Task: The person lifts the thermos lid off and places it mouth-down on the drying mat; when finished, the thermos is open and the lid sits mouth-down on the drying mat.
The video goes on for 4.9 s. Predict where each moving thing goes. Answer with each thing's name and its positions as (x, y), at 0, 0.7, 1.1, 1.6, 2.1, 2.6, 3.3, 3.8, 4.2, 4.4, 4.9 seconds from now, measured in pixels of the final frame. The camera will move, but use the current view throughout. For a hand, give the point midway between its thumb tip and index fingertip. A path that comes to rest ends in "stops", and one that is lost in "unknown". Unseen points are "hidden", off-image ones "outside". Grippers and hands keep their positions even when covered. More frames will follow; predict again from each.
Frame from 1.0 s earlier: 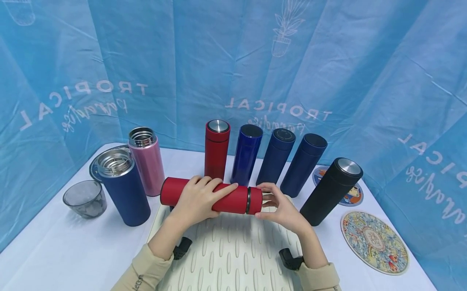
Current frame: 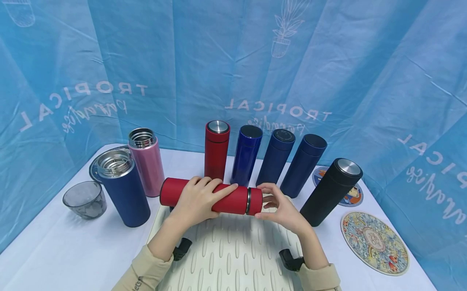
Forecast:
red thermos body: (204, 196) (204, 197) (205, 196) (205, 196) (205, 196) (205, 196) (205, 195) (202, 171) (189, 161) stops
red thermos lid with steel top: (256, 201) (258, 202) (257, 202) (257, 202) (258, 203) (259, 201) stops
left hand: (224, 199) (225, 199) (225, 199) (224, 199) (225, 200) (225, 199) (223, 196) (206, 170) (187, 156) stops

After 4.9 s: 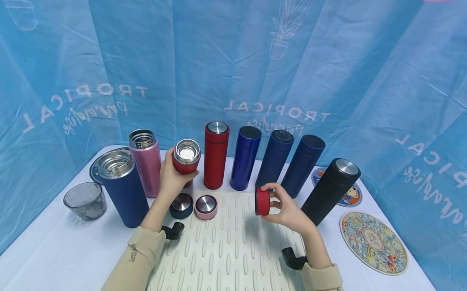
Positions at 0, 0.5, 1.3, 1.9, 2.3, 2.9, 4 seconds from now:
red thermos body: (186, 164) (184, 156) stops
red thermos lid with steel top: (262, 201) (261, 202) (252, 200) (233, 203) (230, 207) stops
left hand: (183, 159) (178, 148) stops
right hand: (256, 202) (256, 203) (245, 199) (226, 202) (223, 205) (227, 197) (274, 194)

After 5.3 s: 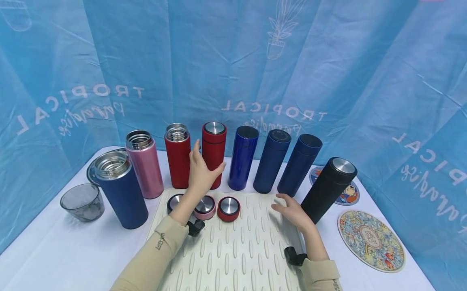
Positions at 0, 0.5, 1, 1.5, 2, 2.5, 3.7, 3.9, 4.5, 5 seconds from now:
red thermos body: (214, 161) (214, 161) (214, 162) (210, 160) (206, 177) (199, 180) (204, 194) stops
red thermos lid with steel top: (214, 132) (214, 132) (214, 135) (213, 138) (225, 166) (235, 178) (254, 202) stops
left hand: (206, 151) (208, 149) (209, 151) (207, 152) (207, 172) (208, 179) (222, 197) stops

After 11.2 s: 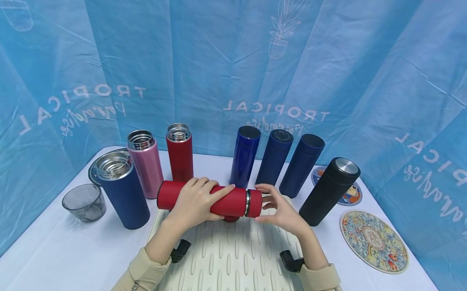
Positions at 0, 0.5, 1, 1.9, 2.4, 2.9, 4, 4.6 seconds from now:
red thermos body: (203, 198) (203, 198) (203, 198) (206, 189) (215, 160) (215, 165) (215, 158) (214, 158)
red thermos lid with steel top: (255, 203) (256, 204) (256, 204) (265, 198) (263, 199) (261, 200) stops
left hand: (223, 201) (223, 201) (223, 201) (220, 187) (213, 159) (212, 161) (208, 149) (208, 148)
right hand: (249, 201) (251, 196) (250, 202) (260, 200) (258, 200) (257, 201) (255, 202) (252, 199)

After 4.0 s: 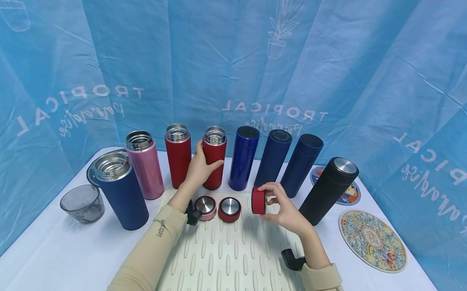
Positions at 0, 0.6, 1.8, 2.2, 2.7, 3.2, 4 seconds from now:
red thermos lid with steel top: (258, 200) (258, 199) (252, 210) stops
left hand: (207, 149) (207, 149) (206, 149) (199, 162) (189, 185) (187, 189) (187, 188)
right hand: (254, 202) (251, 199) (243, 209) (243, 209) (243, 209) (242, 201) (243, 154)

